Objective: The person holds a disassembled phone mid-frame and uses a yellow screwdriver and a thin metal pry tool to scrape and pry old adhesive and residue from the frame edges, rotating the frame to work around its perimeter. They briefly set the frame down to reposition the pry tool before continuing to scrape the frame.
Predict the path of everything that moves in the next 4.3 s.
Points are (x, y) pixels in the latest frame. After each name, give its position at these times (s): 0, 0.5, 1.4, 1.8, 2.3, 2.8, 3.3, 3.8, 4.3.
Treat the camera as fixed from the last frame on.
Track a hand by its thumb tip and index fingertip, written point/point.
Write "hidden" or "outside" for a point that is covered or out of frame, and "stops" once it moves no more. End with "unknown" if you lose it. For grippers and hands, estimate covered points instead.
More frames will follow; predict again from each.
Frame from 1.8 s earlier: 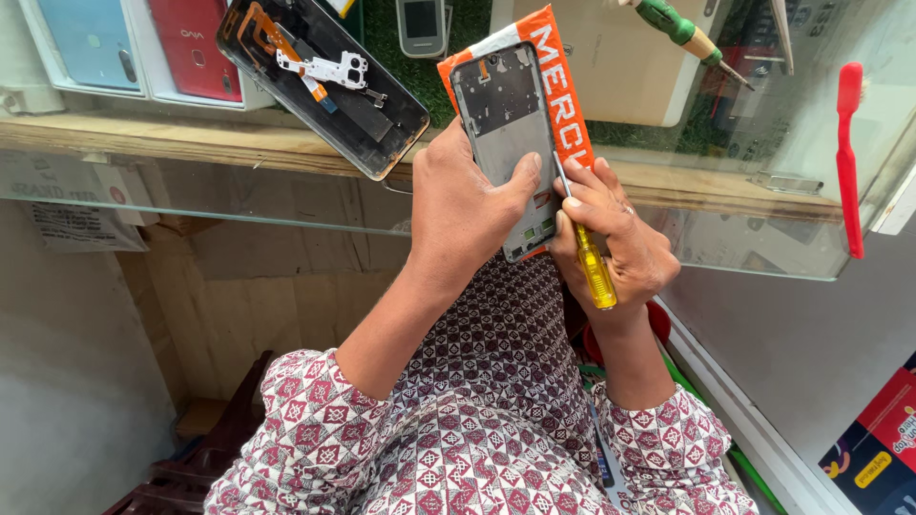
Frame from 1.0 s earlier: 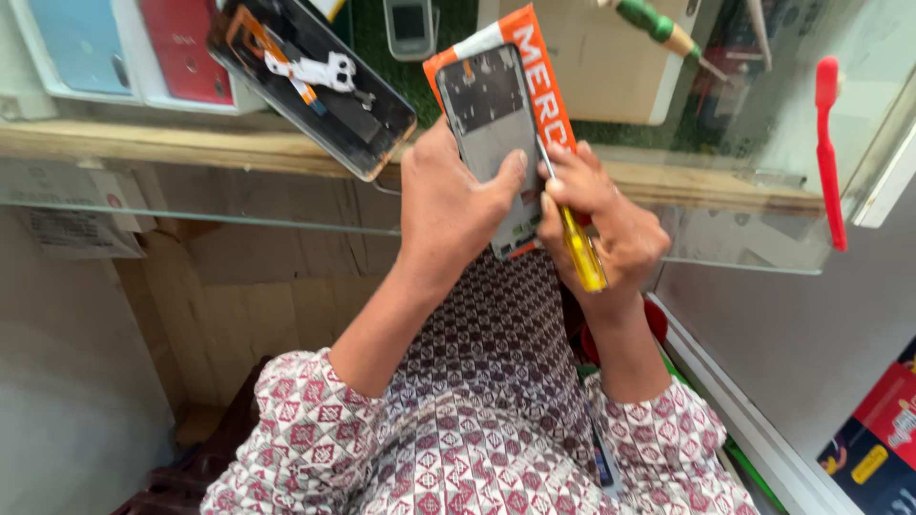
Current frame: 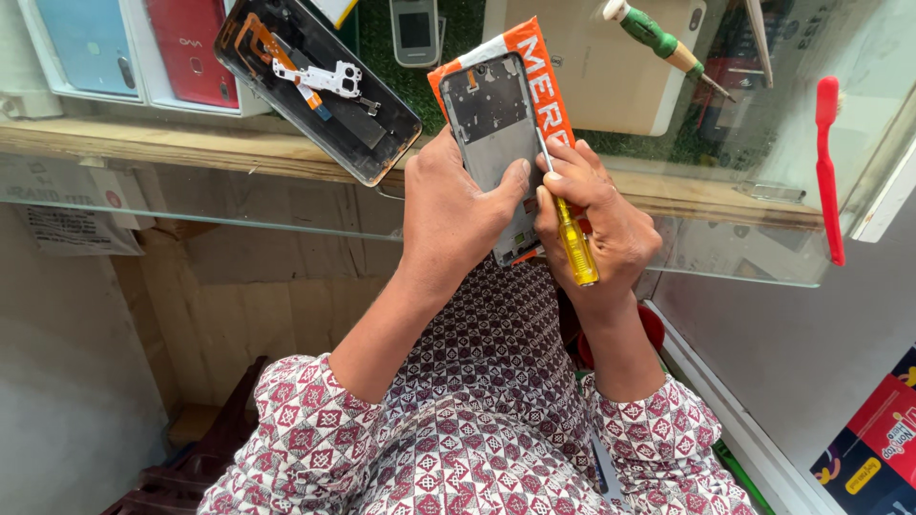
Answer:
yellow screwdriver: (568, 225) (567, 218) (568, 203) (569, 202) (566, 181) (562, 176) (559, 160) (561, 165) (566, 162)
right hand: (545, 184)/(552, 175) (544, 177)/(551, 168) (544, 163)/(548, 152) (544, 154)/(549, 143) (539, 143)/(547, 126) (535, 137)/(544, 127) (536, 125)/(545, 117) stops

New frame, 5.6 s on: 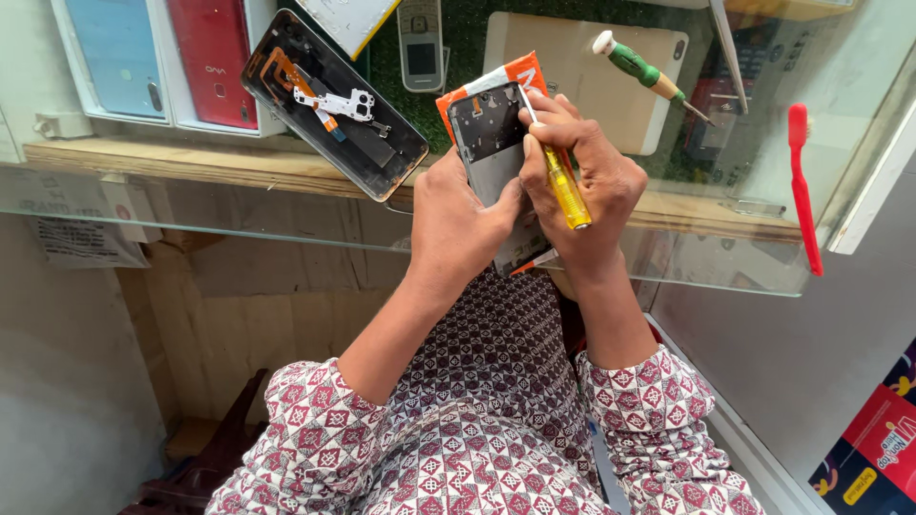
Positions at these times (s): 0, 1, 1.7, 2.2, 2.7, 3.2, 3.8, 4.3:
grey phone mid-frame: (497, 173) (493, 173) (498, 181) (494, 283) (487, 278) (497, 283) (504, 289) (508, 291)
yellow screwdriver: (558, 172) (554, 177) (593, 193) (616, 300) (587, 306) (582, 305) (588, 314) (579, 307)
left hand: (518, 182)/(504, 155) (514, 178)/(500, 148) (517, 185)/(504, 157) (510, 250)/(519, 256) (504, 246)/(516, 248) (511, 256)/(521, 250) stops
right hand: (533, 135)/(537, 129) (528, 135)/(530, 136) (564, 161)/(569, 142) (590, 265)/(590, 245) (564, 271)/(571, 250) stops

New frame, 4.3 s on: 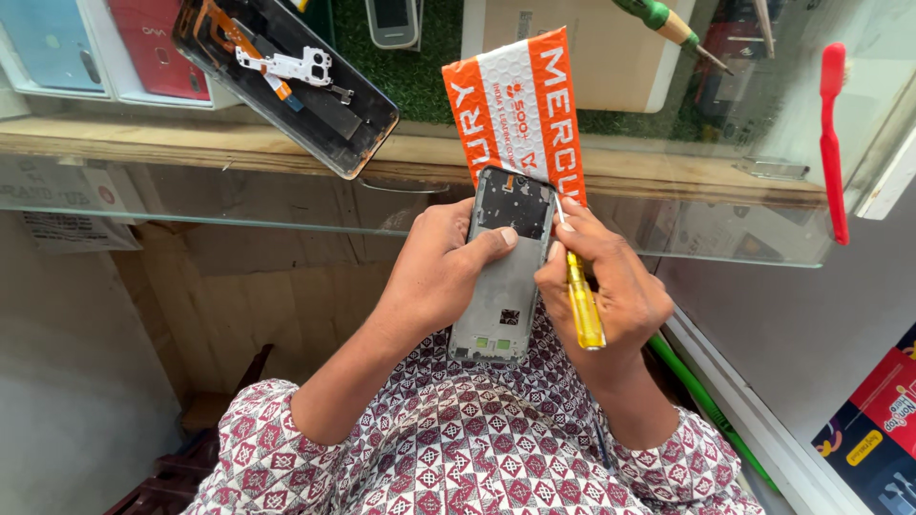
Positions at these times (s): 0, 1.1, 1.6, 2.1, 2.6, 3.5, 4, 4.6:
grey phone mid-frame: (502, 266) (495, 259) (482, 251) (482, 249) (485, 254) (476, 252) stops
yellow screwdriver: (578, 283) (575, 278) (574, 271) (587, 267) (615, 266) (603, 259) (612, 264) (615, 266)
left hand: (507, 234)/(516, 230) (502, 231)/(510, 229) (492, 223)/(507, 217) (494, 217)/(508, 213) (501, 223)/(511, 225) (492, 218)/(505, 221) stops
right hand: (558, 240)/(569, 224) (549, 235)/(563, 222) (546, 232)/(559, 221) (558, 226)/(563, 212) (577, 229)/(579, 217) (564, 233)/(565, 213) stops

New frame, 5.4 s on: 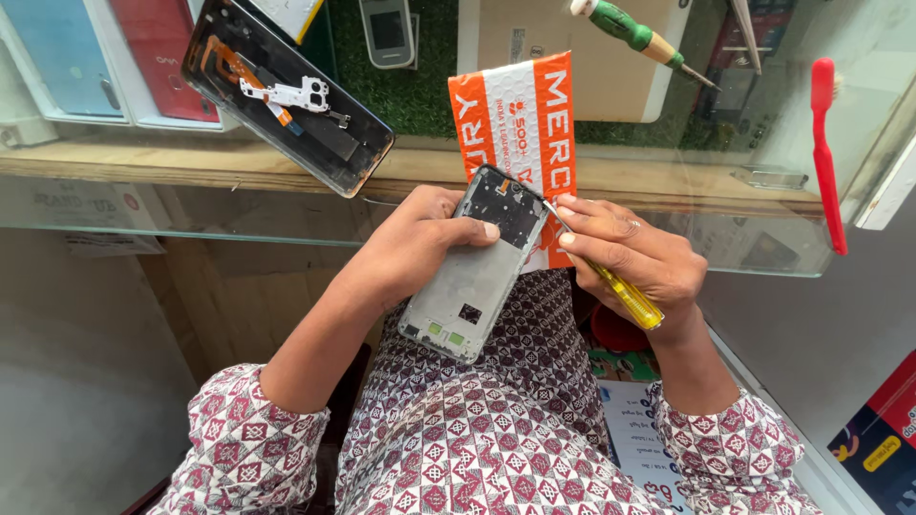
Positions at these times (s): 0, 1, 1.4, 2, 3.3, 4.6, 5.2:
yellow screwdriver: (613, 278) (605, 273) (601, 273) (593, 271) (716, 151) (805, 22) hidden
thin metal pry tool: (746, 26) (746, 26) (746, 26) (746, 26) (746, 26) (795, 109) (630, 265)
left hand: (491, 233)/(505, 236) (492, 235)/(505, 236) (486, 232)/(500, 230) (474, 227)/(486, 230) (482, 239)/(499, 238) (504, 214)/(504, 231) (499, 208)/(500, 228)
right hand: (566, 252)/(568, 234) (559, 247)/(560, 231) (556, 241)/(553, 228) (543, 242)/(544, 229) (666, 174)/(688, 211) (741, 139)/(753, 130) (600, 236)/(623, 244)

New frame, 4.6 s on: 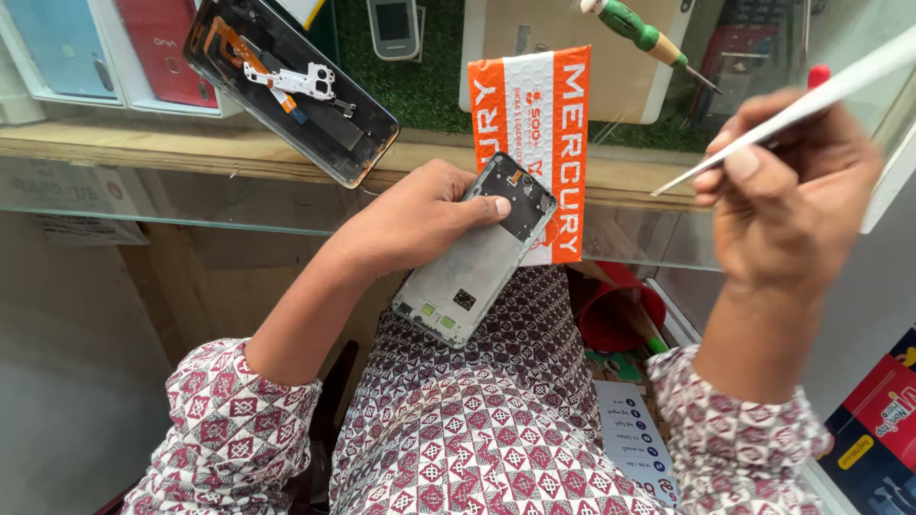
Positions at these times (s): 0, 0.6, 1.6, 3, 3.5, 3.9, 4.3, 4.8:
thin metal pry tool: (794, 114) (627, 261) (601, 254) (603, 261) (603, 258) (602, 257) (598, 251) (599, 259)
left hand: (503, 207)/(502, 223) (497, 201)/(497, 221) (494, 202)/(485, 221) (492, 205)/(486, 222) (496, 203)/(489, 221) (493, 205)/(489, 220) (492, 205)/(477, 222) (488, 204)/(480, 223)
right hand: (738, 140)/(750, 131) (596, 231)/(618, 240) (570, 227)/(592, 239) (569, 235)/(593, 246) (565, 232)/(592, 245) (565, 233)/(592, 243) (562, 223)/(581, 233) (563, 228)/(584, 239)

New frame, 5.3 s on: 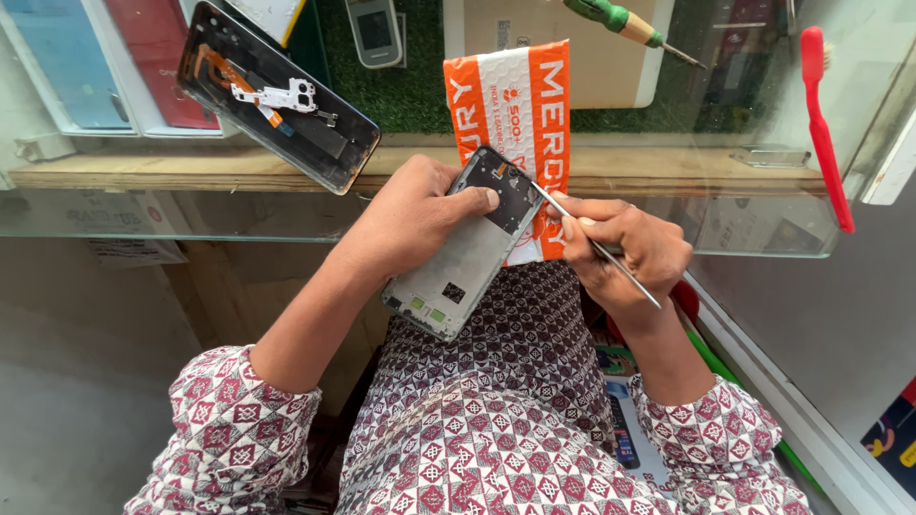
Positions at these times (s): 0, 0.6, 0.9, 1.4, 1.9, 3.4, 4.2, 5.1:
thin metal pry tool: (597, 245) (598, 242) (596, 249) (593, 250) (591, 251) (578, 233) stops
left hand: (489, 199)/(482, 219) (490, 199)/(485, 220) (493, 197)/(490, 219) (489, 198)/(486, 219) (490, 199)/(485, 219) (479, 191)/(479, 213) (491, 188)/(479, 214) (490, 187)/(492, 202)

